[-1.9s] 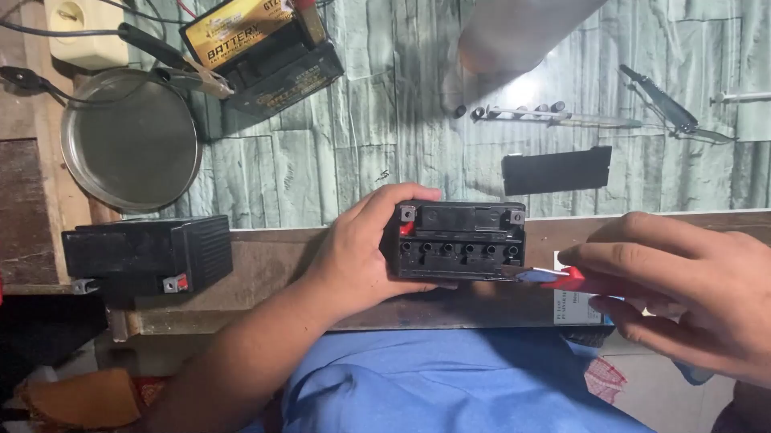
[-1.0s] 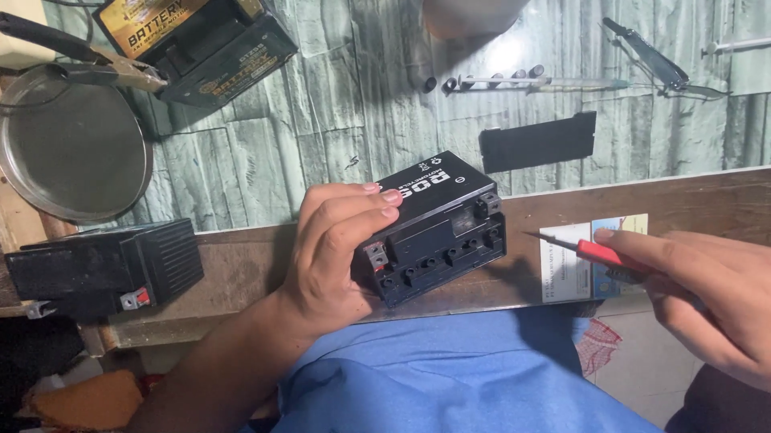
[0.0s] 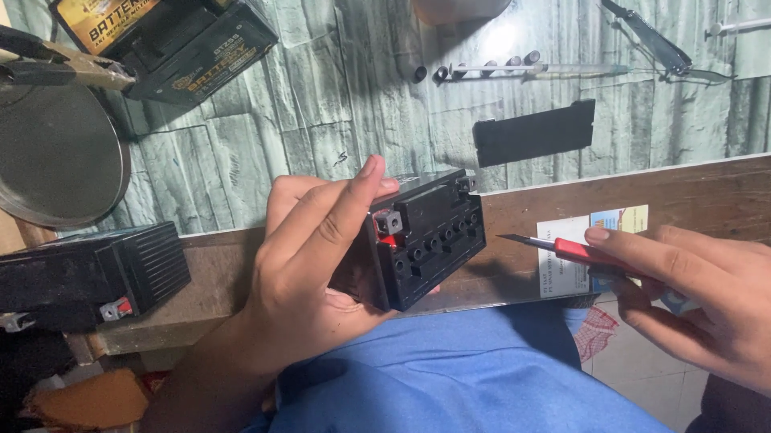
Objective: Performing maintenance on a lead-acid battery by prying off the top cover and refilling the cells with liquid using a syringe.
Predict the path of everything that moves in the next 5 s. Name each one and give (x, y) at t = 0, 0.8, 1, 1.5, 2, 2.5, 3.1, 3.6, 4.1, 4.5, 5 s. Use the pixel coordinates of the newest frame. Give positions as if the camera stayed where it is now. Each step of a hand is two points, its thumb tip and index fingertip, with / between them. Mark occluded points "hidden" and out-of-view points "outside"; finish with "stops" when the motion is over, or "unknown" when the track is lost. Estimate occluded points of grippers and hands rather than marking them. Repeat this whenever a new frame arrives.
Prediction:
black lead-acid battery with open cell ports: (416, 238) (427, 238) (426, 239) (427, 240) (425, 238) (421, 239) (412, 242) (415, 243) (413, 243) (417, 230) (413, 221)
red utility knife: (582, 254) (562, 234) (557, 235) (555, 251) (557, 239) (562, 240) (554, 255) (538, 259) (529, 263) (582, 244) (459, 337)
left hand: (447, 285)/(370, 166) (453, 262)/(408, 157) (458, 263)/(408, 157) (457, 269)/(409, 158) (455, 263)/(405, 158) (446, 262)/(403, 158) (408, 274)/(374, 198) (414, 270)/(380, 195) (416, 284)/(378, 194) (419, 283)/(375, 180) (412, 269)/(378, 182)
right hand: (620, 286)/(594, 232) (624, 267)/(575, 227) (620, 269)/(569, 227) (623, 282)/(562, 244) (621, 265)/(569, 232) (620, 267)/(567, 219) (594, 270)/(554, 234) (571, 278)/(543, 244) (560, 278)/(534, 248) (551, 247)/(563, 226) (457, 296)/(443, 254)

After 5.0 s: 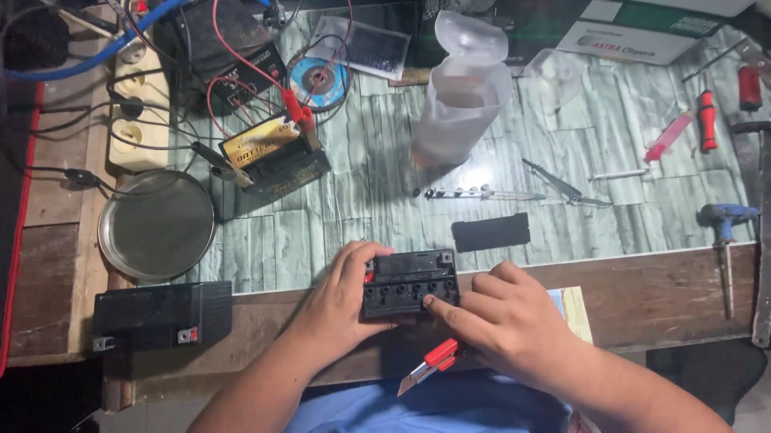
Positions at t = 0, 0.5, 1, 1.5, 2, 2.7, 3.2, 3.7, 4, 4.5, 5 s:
red utility knife: (442, 356) (431, 342) (549, 283) (538, 244) (548, 235) (545, 246) (541, 262) (537, 288) (482, 323) (517, 247) (530, 244)
left hand: (409, 323)/(386, 255) (407, 324)/(389, 258) (421, 336)/(407, 263) (420, 299)/(462, 299) (424, 297)/(452, 297) (396, 331)/(393, 237) (392, 330)/(396, 257) (376, 328)/(392, 256) (388, 323)/(392, 256) (345, 295)/(362, 297) (363, 288)/(344, 319)
right hand: (439, 324)/(429, 297) (454, 327)/(451, 312) (529, 288)/(535, 285) (526, 266)/(545, 261) (540, 252)/(547, 247) (552, 273)/(541, 232) (557, 277)/(540, 245) (534, 317)/(534, 272) (495, 342)/(476, 290) (511, 272)/(511, 238) (523, 268)/(524, 234)

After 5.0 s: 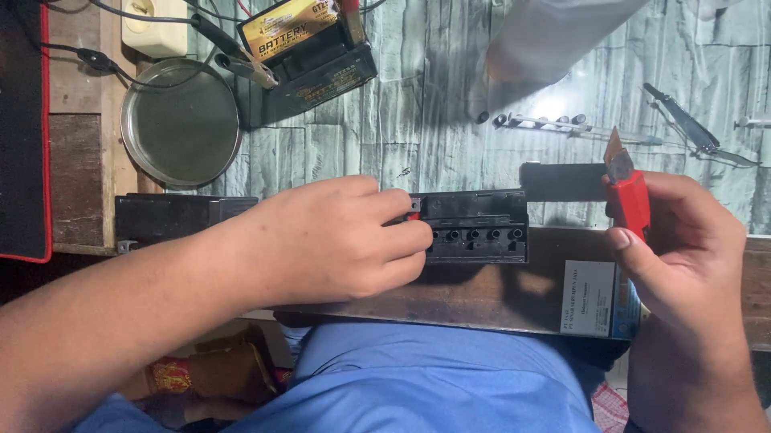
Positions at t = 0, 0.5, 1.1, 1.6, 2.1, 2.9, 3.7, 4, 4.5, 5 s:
red utility knife: (630, 200) (621, 204) (618, 204) (519, 263) (484, 287) (504, 282) (503, 288) (620, 261) stops
left hand: (402, 224)/(375, 257) (406, 233)/(399, 254) (337, 216)/(338, 224) (431, 280)/(420, 167) (425, 277)/(423, 183) (429, 275)/(422, 184) (422, 266)/(424, 184) (432, 269)/(427, 179) (427, 257)/(430, 182) (420, 253)/(430, 182)
right hand: (611, 229)/(624, 186) (603, 235)/(613, 189) (600, 237)/(615, 189) (552, 292)/(539, 242) (523, 304)/(504, 266) (532, 321)/(528, 260) (557, 305)/(518, 263) (678, 312)/(646, 243) (710, 304)/(650, 234) (704, 293)/(633, 228)

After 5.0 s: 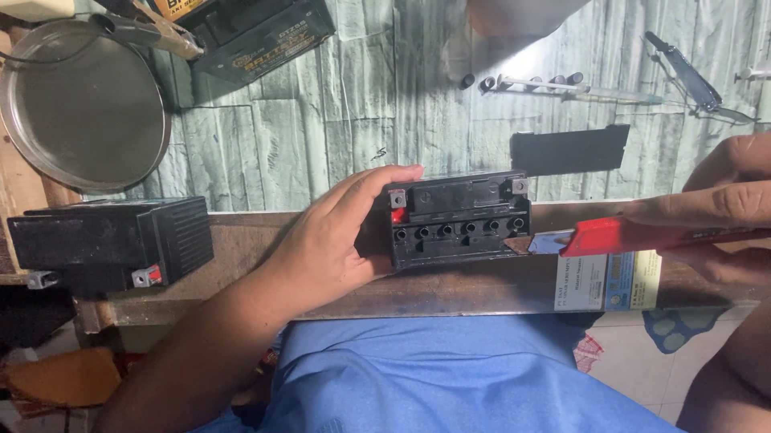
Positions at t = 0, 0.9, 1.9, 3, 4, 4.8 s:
black lead-acid battery with open cell ports: (459, 220) (436, 184) (444, 180) stops
red utility knife: (612, 237) (650, 158) (539, 228) (524, 232) (518, 233) (514, 234)
left hand: (407, 255)/(414, 174) (360, 197)/(373, 127) (432, 269)/(386, 97) stops
right hand: (698, 264)/(631, 204) (667, 195)/(679, 125) (607, 248)/(561, 202) (593, 246)/(543, 203) (582, 240)/(542, 207) (583, 242)/(534, 209)

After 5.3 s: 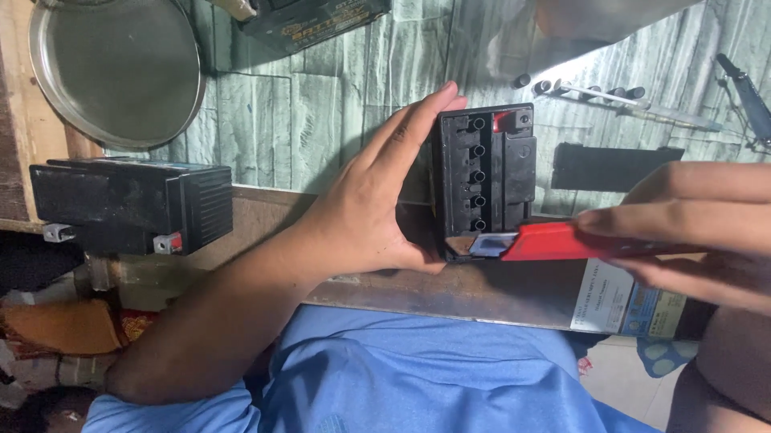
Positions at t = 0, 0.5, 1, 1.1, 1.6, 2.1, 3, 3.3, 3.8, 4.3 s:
black lead-acid battery with open cell ports: (487, 182) (485, 191) (485, 191) (485, 191) (485, 191) (485, 191) (485, 191) (485, 191) (485, 191) (481, 199)
red utility knife: (552, 242) (621, 150) (581, 159) (583, 158) (585, 149) (585, 149) (581, 157) (588, 155) (712, 193) (717, 220)
left hand: (459, 272)/(444, 85) (456, 250)/(460, 256) (452, 257)/(451, 268) (446, 255)/(449, 264) (403, 229)/(394, 225) (463, 267)/(451, 235) (451, 255)/(439, 268) (449, 265)/(438, 270) (397, 228)/(385, 107) (457, 285)/(456, 96)
right hand: (620, 264)/(585, 214) (634, 200)/(669, 124) (594, 208)/(613, 137) (595, 207)/(614, 138) (596, 197)/(616, 131) (599, 199)/(617, 130) (596, 202)/(610, 137) (602, 205)/(619, 135) (727, 249)/(747, 187) (721, 261)/(749, 233)

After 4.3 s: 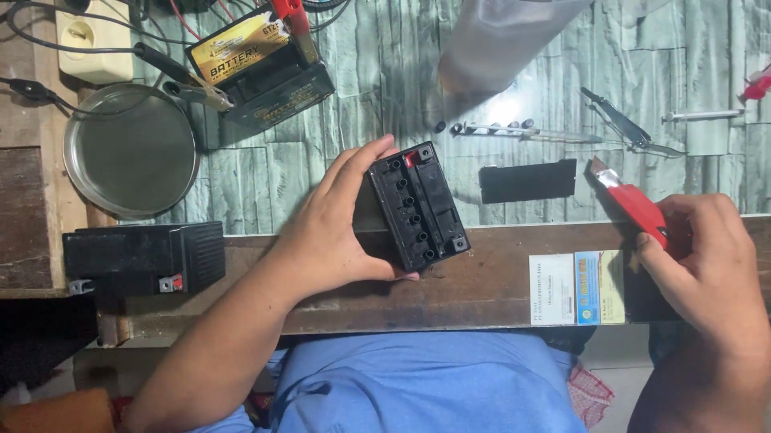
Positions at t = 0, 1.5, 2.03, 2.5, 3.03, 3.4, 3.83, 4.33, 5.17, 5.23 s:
black lead-acid battery with open cell ports: (419, 207) (422, 219) (422, 219) (422, 219) (422, 219) (422, 219) (422, 219) (422, 219) (435, 219) (436, 217)
red utility knife: (636, 208) (639, 187) (639, 188) (636, 190) (638, 186) (661, 183) (731, 167) stops
thin clear syringe with capped needle: (532, 133) (532, 133) (532, 133) (532, 133) (532, 133) (532, 133) (532, 133) (532, 133) (542, 111) hidden
left hand: (417, 282)/(388, 136) (369, 210)/(382, 216) (371, 195)/(350, 229) (368, 220)/(373, 229) (378, 217)/(368, 228) (368, 221)/(364, 221) (341, 222)/(304, 240) (385, 260)/(378, 151) (438, 259)/(394, 187) (440, 258)/(396, 184)
right hand: (649, 242)/(663, 215) (631, 218)/(658, 192) (630, 219)/(657, 194) (628, 218)/(654, 197) (627, 214)/(656, 193) (648, 209)/(675, 194) (706, 187)/(734, 181) (639, 185)/(705, 126) (563, 117)/(540, 104) (574, 109)/(559, 95)

